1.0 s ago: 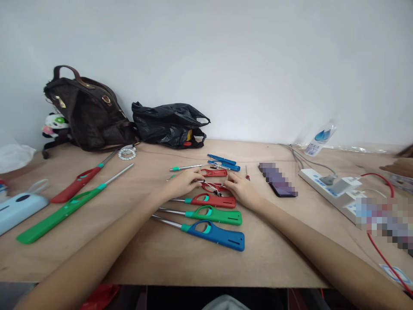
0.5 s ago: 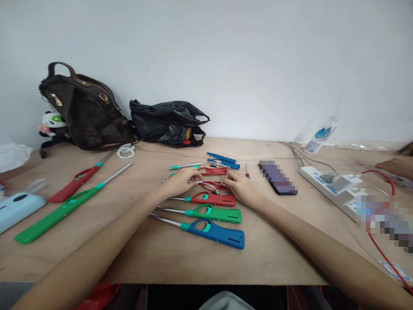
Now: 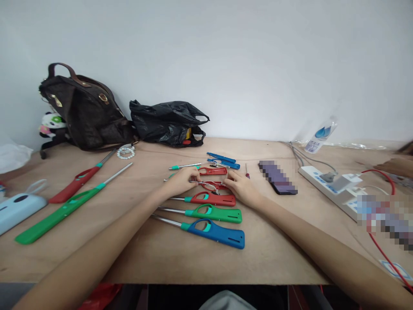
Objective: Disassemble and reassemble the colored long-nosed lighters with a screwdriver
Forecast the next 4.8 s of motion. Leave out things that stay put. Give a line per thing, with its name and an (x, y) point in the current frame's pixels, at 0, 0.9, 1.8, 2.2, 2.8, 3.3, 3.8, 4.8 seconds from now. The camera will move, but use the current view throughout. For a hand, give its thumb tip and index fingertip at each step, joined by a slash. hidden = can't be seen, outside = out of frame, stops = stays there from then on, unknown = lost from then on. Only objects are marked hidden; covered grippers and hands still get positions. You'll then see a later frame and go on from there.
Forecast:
left hand: (199, 182)/(199, 184) (204, 186)/(210, 183) (201, 181)/(211, 182) (206, 186)/(220, 178) (204, 183)/(213, 181) (200, 184)/(211, 184) stops
right hand: (226, 184)/(222, 186) (220, 189)/(216, 185) (220, 189)/(218, 187) (219, 189)/(218, 187) (220, 188)/(217, 185) (217, 193)/(217, 188) (221, 189)/(221, 191) (226, 185)/(222, 186)

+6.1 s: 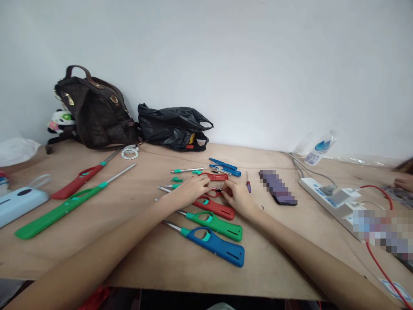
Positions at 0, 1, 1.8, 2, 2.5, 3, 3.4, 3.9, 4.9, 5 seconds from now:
small teal lighter trigger: (177, 179) (177, 179) (204, 185) (211, 186) (214, 191) (211, 191) hidden hidden (215, 194) (214, 194)
left hand: (206, 191)/(212, 193) (202, 192)/(210, 193) (204, 189)/(203, 185) (213, 193)/(213, 184) (214, 198)/(206, 195) (213, 185)/(215, 192) (211, 197)/(210, 199) (205, 191)/(209, 195) (212, 193)/(214, 195) (212, 194)/(214, 196)

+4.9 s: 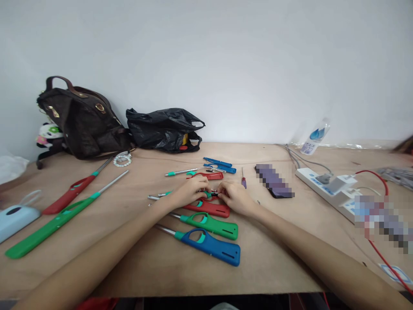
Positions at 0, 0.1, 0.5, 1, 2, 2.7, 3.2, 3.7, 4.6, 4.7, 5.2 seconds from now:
left hand: (206, 194)/(209, 196) (207, 195)/(209, 197) (208, 193)/(212, 195) (210, 192)/(210, 194) (210, 190)/(210, 193) (209, 190)/(210, 194) (208, 190)/(209, 195) (211, 196)/(211, 195) (196, 189)/(200, 191) (197, 191)/(199, 193) (195, 193)/(195, 194)

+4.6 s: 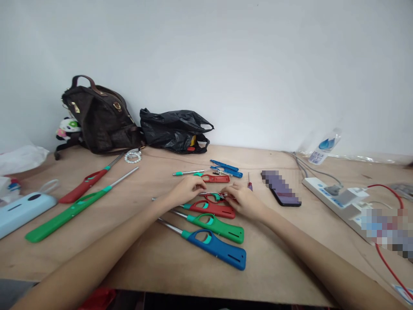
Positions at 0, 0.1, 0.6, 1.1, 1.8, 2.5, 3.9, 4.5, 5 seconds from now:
left hand: (204, 189)/(207, 192) (204, 191)/(206, 194) (202, 193)/(202, 194) (203, 192)/(204, 196) (204, 193)/(204, 196) (207, 195)/(205, 196) (200, 194)/(203, 194) (200, 192)/(204, 197) (200, 191)/(199, 198)

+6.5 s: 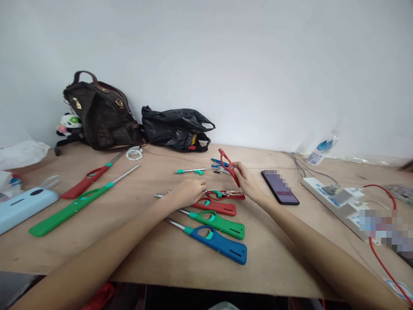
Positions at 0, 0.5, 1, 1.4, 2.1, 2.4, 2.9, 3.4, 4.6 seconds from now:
red lighter casing half: (230, 168) (221, 189) (217, 188) (216, 196) (219, 197) (218, 199) (220, 188) (220, 189) (218, 186)
left hand: (204, 191)/(202, 195) (205, 192)/(207, 194) (205, 192)/(207, 193) (205, 192)/(201, 196) (204, 192)/(202, 197) (205, 192)/(203, 196) (206, 192)/(207, 196) (206, 192)/(208, 195) (210, 191)/(216, 189)
right hand: (235, 168)/(229, 169) (228, 192)/(226, 192) (222, 194)/(217, 190) (221, 203)/(216, 194) (224, 203)/(219, 196) (223, 205)/(218, 197) (225, 194)/(220, 188) (226, 193)/(222, 191) (223, 192)/(220, 187)

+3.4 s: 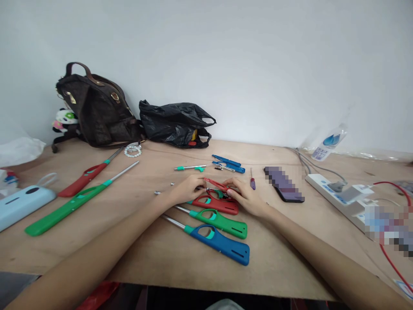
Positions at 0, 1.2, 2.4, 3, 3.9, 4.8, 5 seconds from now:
red lighter casing half: (221, 186) (218, 183) (224, 176) (221, 178) (221, 199) (223, 200) (231, 202)
left hand: (206, 189)/(209, 192) (211, 188)/(217, 186) (209, 189)/(213, 192) (204, 183)/(206, 184) (209, 189)/(216, 191) stops
right hand: (227, 190)/(222, 188) (224, 189)/(221, 184) (231, 181)/(229, 181) (230, 184)/(226, 183) (225, 197)/(219, 195) (224, 198)/(219, 194) (228, 202)/(227, 197)

